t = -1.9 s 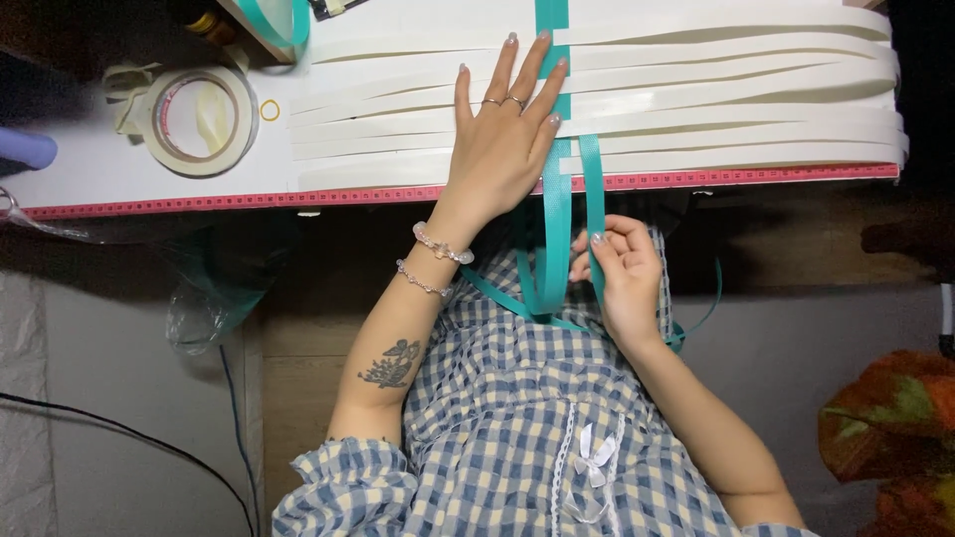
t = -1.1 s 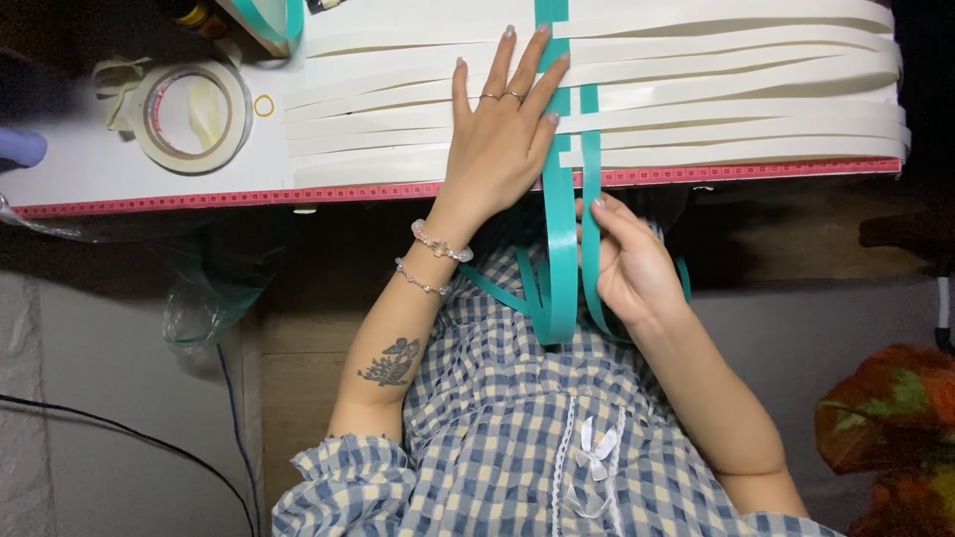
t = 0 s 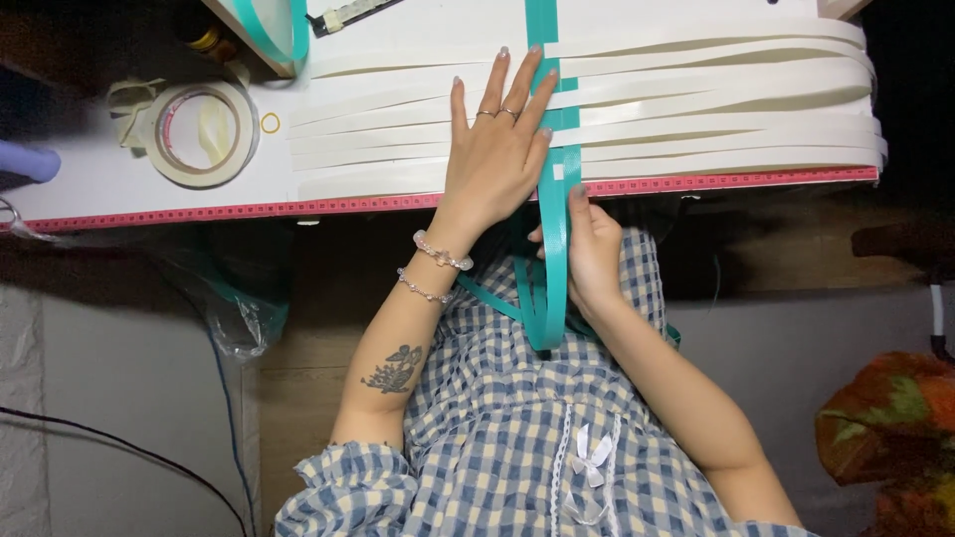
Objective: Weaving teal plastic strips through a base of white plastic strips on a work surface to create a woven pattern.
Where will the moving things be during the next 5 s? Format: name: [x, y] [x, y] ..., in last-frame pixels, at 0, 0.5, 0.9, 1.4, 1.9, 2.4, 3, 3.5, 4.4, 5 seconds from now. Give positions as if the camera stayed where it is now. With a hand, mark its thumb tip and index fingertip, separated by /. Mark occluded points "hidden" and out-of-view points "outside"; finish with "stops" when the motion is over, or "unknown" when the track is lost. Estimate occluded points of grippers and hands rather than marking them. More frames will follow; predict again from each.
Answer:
teal plastic strip: [573, 179] [572, 174] [579, 215] [579, 204] [580, 208] [583, 200] [574, 201] [572, 211] [574, 204] [638, 196]
left hand: [544, 128]/[556, 72] [544, 127]/[555, 71] [543, 128]/[554, 73] [544, 128]/[554, 70] [544, 128]/[553, 70] [543, 129]/[554, 72] [551, 129]/[553, 71] [594, 171]/[556, 67] stops
right hand: [577, 187]/[546, 208] [580, 179]/[547, 213] [576, 241]/[570, 235] [580, 219]/[577, 219] [572, 231]/[571, 229] [584, 218]/[581, 224] [575, 217]/[574, 228] [597, 165]/[614, 183] [572, 69]/[581, 46] [586, 62]/[584, 34]

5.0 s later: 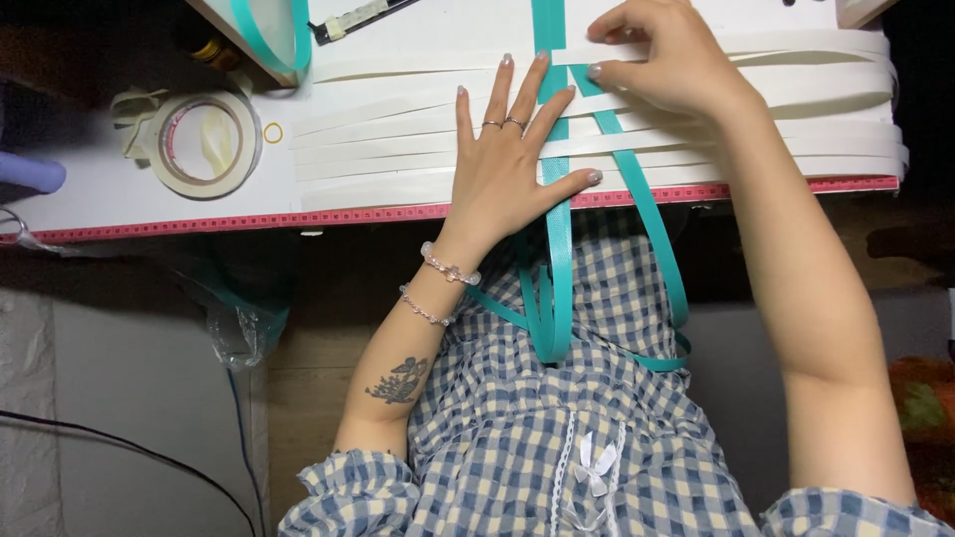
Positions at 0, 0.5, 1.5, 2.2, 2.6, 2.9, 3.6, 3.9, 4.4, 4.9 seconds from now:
teal plastic strip: [646, 206] [645, 203] [641, 203] [594, 198] [586, 167] [589, 206] [586, 203] stops
left hand: [600, 173]/[574, 85] [601, 173]/[568, 81] [600, 172]/[569, 80] [599, 171]/[569, 73] [600, 180]/[585, 88] [603, 180]/[584, 84] [546, 190]/[552, 80] [549, 189]/[553, 80] [554, 190]/[555, 82] [557, 188]/[555, 81]
right hand: [593, 67]/[591, 38] [618, 80]/[634, 86] [570, 74]/[608, 92] [591, 1]/[600, 13] outside [595, 138]/[596, 75] [580, 175]/[567, 96] [574, 169]/[568, 93] [571, 160]/[561, 88] [572, 154]/[561, 84]

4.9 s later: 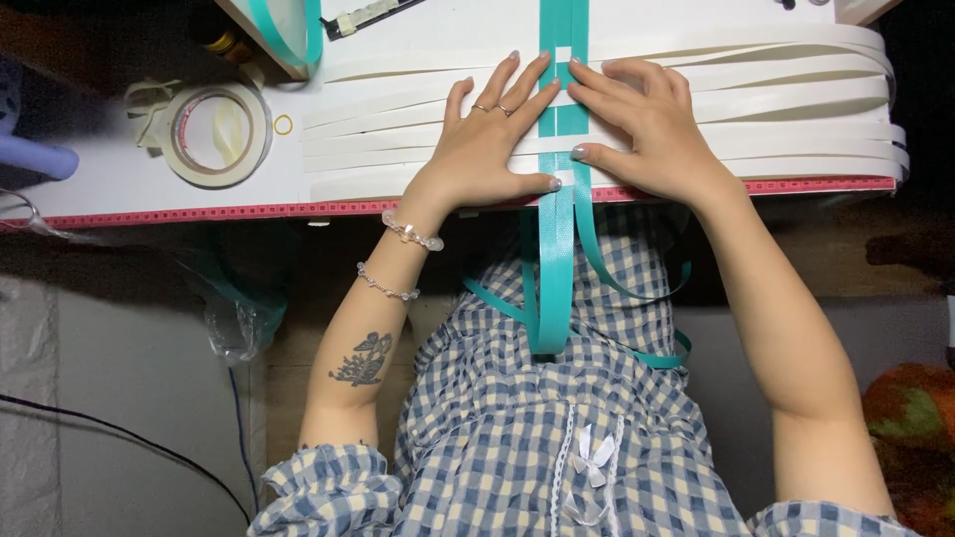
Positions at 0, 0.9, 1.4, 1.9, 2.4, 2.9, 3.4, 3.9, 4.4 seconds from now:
teal plastic strip: [582, 201] [584, 200] [586, 196] [587, 181] [598, 186] [599, 193] [583, 195] stops
left hand: [560, 185]/[560, 81] [564, 188]/[567, 87] [575, 180]/[569, 87] [575, 181]/[571, 89] [575, 180]/[570, 88] [576, 181]/[570, 89] [577, 180]/[578, 93] [575, 184]/[589, 109] [575, 182]/[589, 114]
right hand: [576, 152]/[565, 83] [580, 137]/[567, 85] [588, 135]/[576, 94] [583, 213]/[586, 172] [599, 196]/[608, 182] [623, 233]/[619, 246] [587, 209]/[572, 212] [592, 200]/[585, 232] [589, 243]/[581, 260]

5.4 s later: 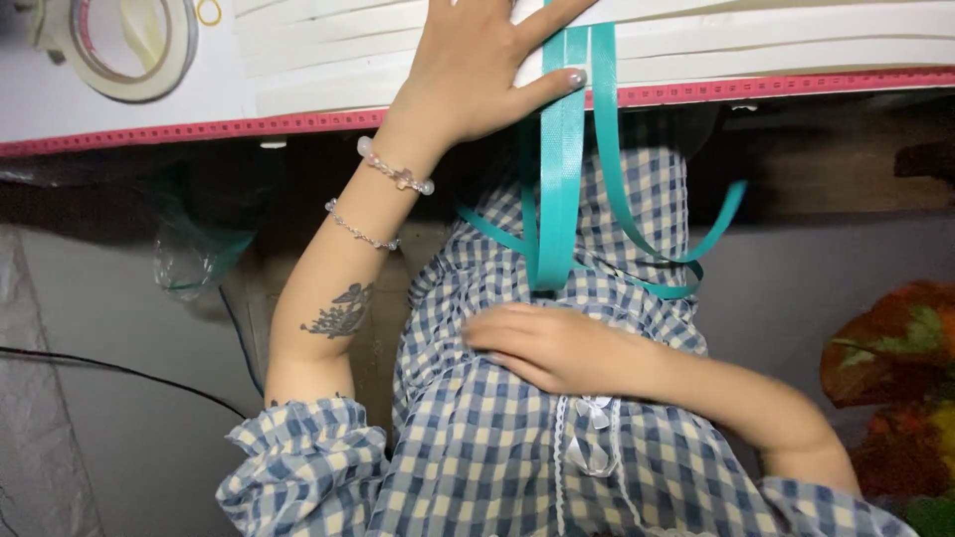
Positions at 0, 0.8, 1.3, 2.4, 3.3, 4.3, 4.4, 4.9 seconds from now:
teal plastic strip: [504, 239] [591, 328] [817, 264] [660, 123] [818, 183] [619, 213] [618, 202] [641, 188]
right hand: [495, 354]/[467, 339] [448, 376]/[441, 379] outside [630, 123]/[626, 79] [855, 125]/outside [617, 215]/[624, 161] [618, 213]/[612, 174] [640, 204]/[640, 167]

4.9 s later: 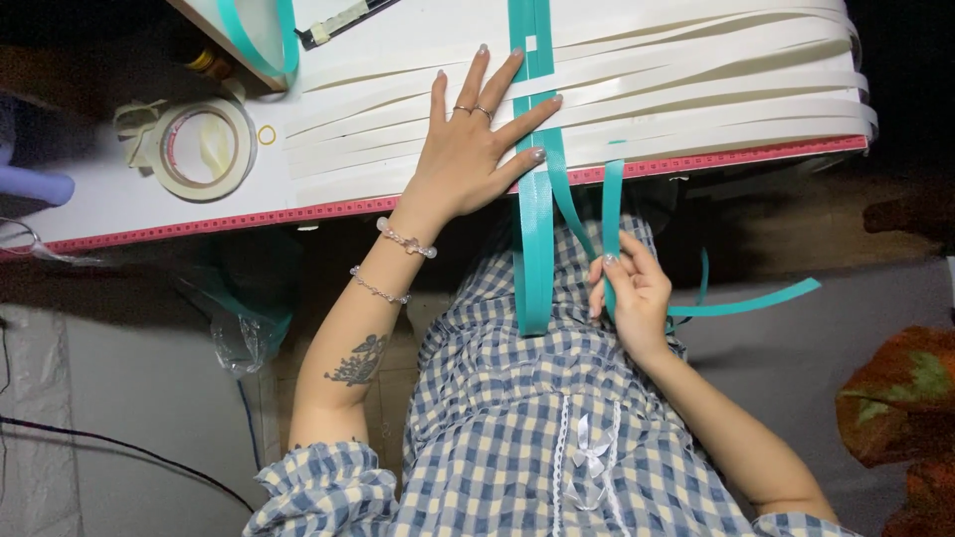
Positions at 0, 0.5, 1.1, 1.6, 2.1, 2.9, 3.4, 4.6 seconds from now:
teal plastic strip: [610, 246] [603, 229] [592, 208] [594, 191] [590, 206] [593, 189] [597, 191] [584, 188]
right hand: [609, 258]/[605, 229] [604, 240]/[585, 226] [588, 218]/[574, 216] [592, 200]/[579, 205] [583, 177]/[567, 203] [597, 199]/[578, 216] [602, 211]/[593, 223] [585, 192]/[575, 208]

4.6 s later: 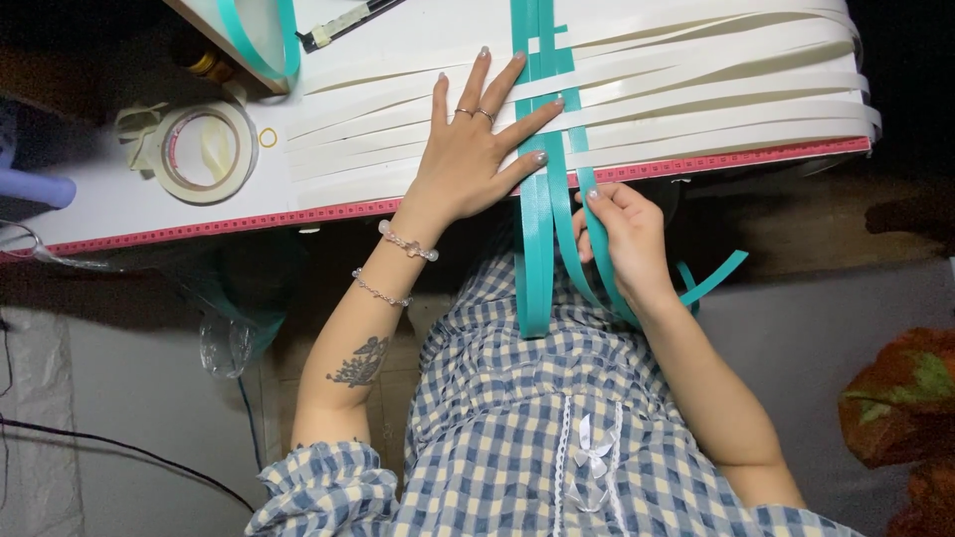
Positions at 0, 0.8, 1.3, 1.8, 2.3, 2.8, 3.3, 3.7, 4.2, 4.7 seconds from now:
right hand: [589, 191]/[579, 208] [603, 224]/[601, 222] [577, 185]/[571, 202] [588, 240]/[584, 249] [581, 185]/[580, 208] [595, 195]/[574, 204] [584, 189]/[580, 213] [590, 208]/[584, 210] [590, 185]/[589, 205] [592, 192]/[586, 202]

